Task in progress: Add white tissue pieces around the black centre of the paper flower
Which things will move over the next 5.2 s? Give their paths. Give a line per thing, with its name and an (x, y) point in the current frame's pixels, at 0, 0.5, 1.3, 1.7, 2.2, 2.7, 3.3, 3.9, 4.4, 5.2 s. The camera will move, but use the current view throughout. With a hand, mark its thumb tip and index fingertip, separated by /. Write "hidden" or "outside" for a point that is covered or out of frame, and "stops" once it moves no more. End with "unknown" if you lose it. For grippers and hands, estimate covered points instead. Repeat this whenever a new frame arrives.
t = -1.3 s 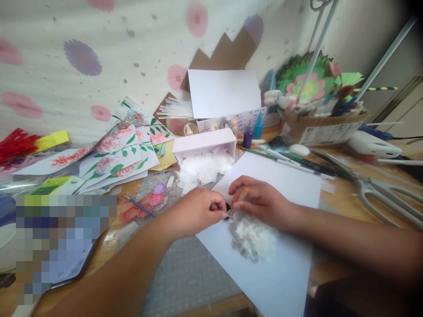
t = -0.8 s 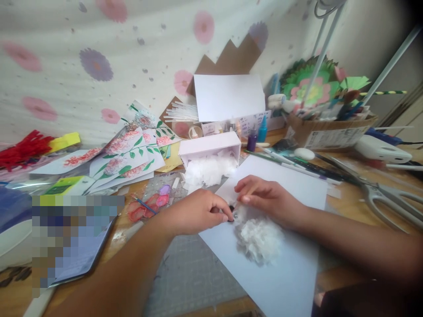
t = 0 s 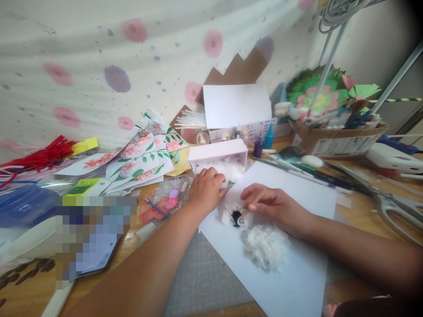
white tissue piece: hidden (217, 188) (226, 190) (241, 223) (242, 223) (240, 220) (239, 223) (241, 228) hidden hidden
left hand: (224, 189)/(224, 184) (221, 194)/(218, 187) (221, 188)/(221, 191) (236, 215)/(235, 214) (230, 217)/(235, 221) (230, 218)/(235, 220) (230, 220)/(237, 224) (213, 193)/(215, 195) (221, 191)/(223, 186) (216, 190)/(216, 186)
right hand: (249, 207)/(249, 213) (251, 207)/(251, 213) (250, 209)/(249, 213) (247, 213)/(250, 218) (252, 205)/(253, 210) (246, 217)/(247, 222) stops

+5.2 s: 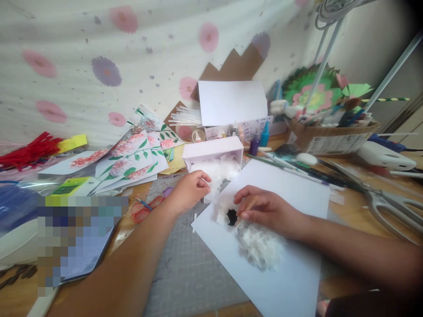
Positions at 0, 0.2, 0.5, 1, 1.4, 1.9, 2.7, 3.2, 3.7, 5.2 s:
white tissue piece: hidden hidden hidden hidden hidden hidden (199, 184) (236, 229) (234, 223) (234, 228)
left hand: (211, 189)/(210, 184) (209, 186)/(209, 189) (208, 195)/(209, 192) (203, 186)/(205, 186) (204, 184)/(204, 183) (200, 177)/(203, 177) (200, 179)/(202, 178) (233, 219)/(234, 216) (224, 217)/(232, 220) (198, 187)/(199, 188)

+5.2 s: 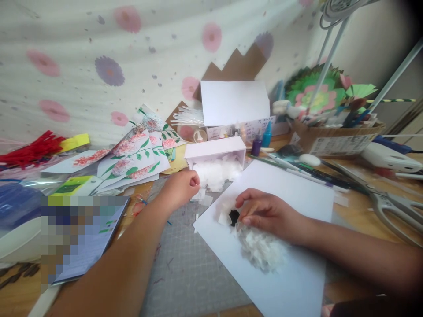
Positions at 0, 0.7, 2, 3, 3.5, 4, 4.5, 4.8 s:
thin wooden stick: (250, 212) (250, 212) (251, 210) (251, 210) (252, 210) (251, 208) (251, 209) (254, 204)
white tissue piece: (206, 201) (206, 201) (213, 194) (238, 216) (233, 216) (235, 216) (233, 224) (237, 225)
left hand: (200, 187)/(201, 188) (206, 197)/(207, 201) (212, 194)/(211, 198) (235, 218)/(234, 216) (227, 219)/(229, 217) (234, 216)/(228, 208) (229, 220)/(229, 217) (225, 219)/(227, 220)
right hand: (243, 222)/(244, 227) (244, 222)/(243, 226) (245, 217)/(246, 224) (245, 220)/(245, 224) (246, 219)/(247, 223) (243, 216)/(243, 219) (245, 219)/(249, 223) (248, 212)/(252, 219)

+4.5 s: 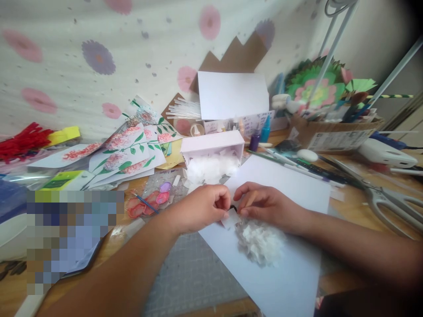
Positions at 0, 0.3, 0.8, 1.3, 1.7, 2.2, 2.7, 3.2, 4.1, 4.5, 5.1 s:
thin wooden stick: (248, 203) (251, 199) (244, 206) (246, 207) (245, 199) (246, 203) (240, 208) (240, 205) (237, 205) (238, 197) (243, 194)
left hand: (226, 215)/(226, 212) (222, 214)/(224, 215) (223, 215)/(224, 217) (221, 214)/(225, 217) (217, 219)/(233, 220) (220, 213)/(223, 221) (220, 224)/(218, 218) (221, 232)/(226, 231) (212, 210)/(216, 213) (221, 216)/(218, 213) (206, 186)/(205, 189)
right hand: (242, 214)/(246, 218) (245, 207)/(249, 214) (239, 213)/(237, 218) (240, 213)/(238, 217) (242, 203)/(241, 208) (242, 209)/(241, 215) (235, 213)/(231, 214) (236, 210)/(234, 216) (234, 209)/(229, 211) (234, 202)/(230, 204) (238, 197)/(235, 201)

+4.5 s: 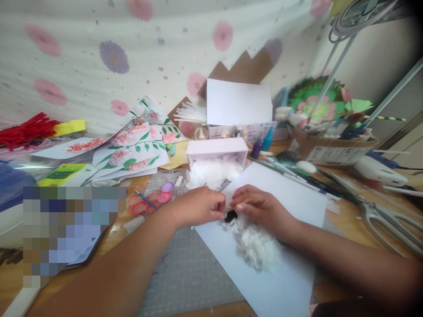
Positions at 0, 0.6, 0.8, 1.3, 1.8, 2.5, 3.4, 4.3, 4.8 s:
thin wooden stick: (241, 202) (245, 199) (249, 192) (248, 194) (245, 209) (244, 209) (244, 208) (244, 207) (243, 211)
white tissue piece: hidden hidden hidden hidden hidden (215, 184) (216, 191) (232, 208) (232, 207)
left hand: (222, 219)/(219, 216) (209, 189)/(207, 192) (200, 179)/(199, 180) (215, 190)/(220, 190) (227, 214)/(228, 213) (212, 192)/(221, 191) (218, 191)/(217, 194) (227, 215)/(226, 219) (224, 219)/(226, 223)
right hand: (236, 206)/(232, 208) (241, 202)/(237, 206) (248, 193)/(245, 198) (247, 196)/(244, 201) (241, 215)/(238, 218) (239, 216)/(238, 222) (240, 217)/(237, 220) (241, 212)/(234, 214) (238, 217)/(235, 222)

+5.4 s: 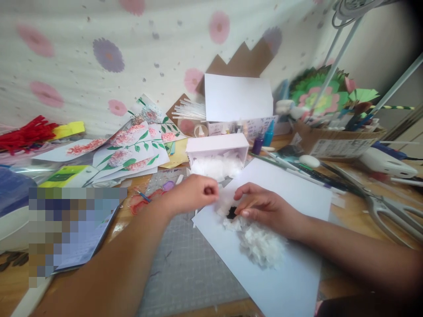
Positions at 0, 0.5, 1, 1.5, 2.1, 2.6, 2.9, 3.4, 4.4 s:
thin wooden stick: (248, 207) (246, 208) (246, 210) (242, 208) (251, 197) (246, 204) (245, 209) (246, 203) (246, 200)
white tissue piece: hidden (219, 187) (232, 213) (230, 215) (233, 212) (233, 203) hidden hidden hidden
white tissue piece: hidden hidden hidden hidden hidden hidden hidden (216, 190) (230, 214)
left hand: (217, 201)/(217, 203) (214, 194)/(215, 195) (221, 218)/(226, 225) (222, 224)/(226, 227) (231, 216)/(233, 209) (220, 219)/(225, 223) (211, 190)/(213, 191) (213, 186)/(215, 188) (224, 214)/(226, 217)
right hand: (242, 214)/(238, 218) (241, 214)/(237, 218) (242, 215)/(239, 219) (238, 213)/(233, 217) (247, 202)/(247, 211) (243, 209)/(240, 214) (241, 215)/(238, 218) (243, 208)/(237, 212) (245, 204)/(240, 207)

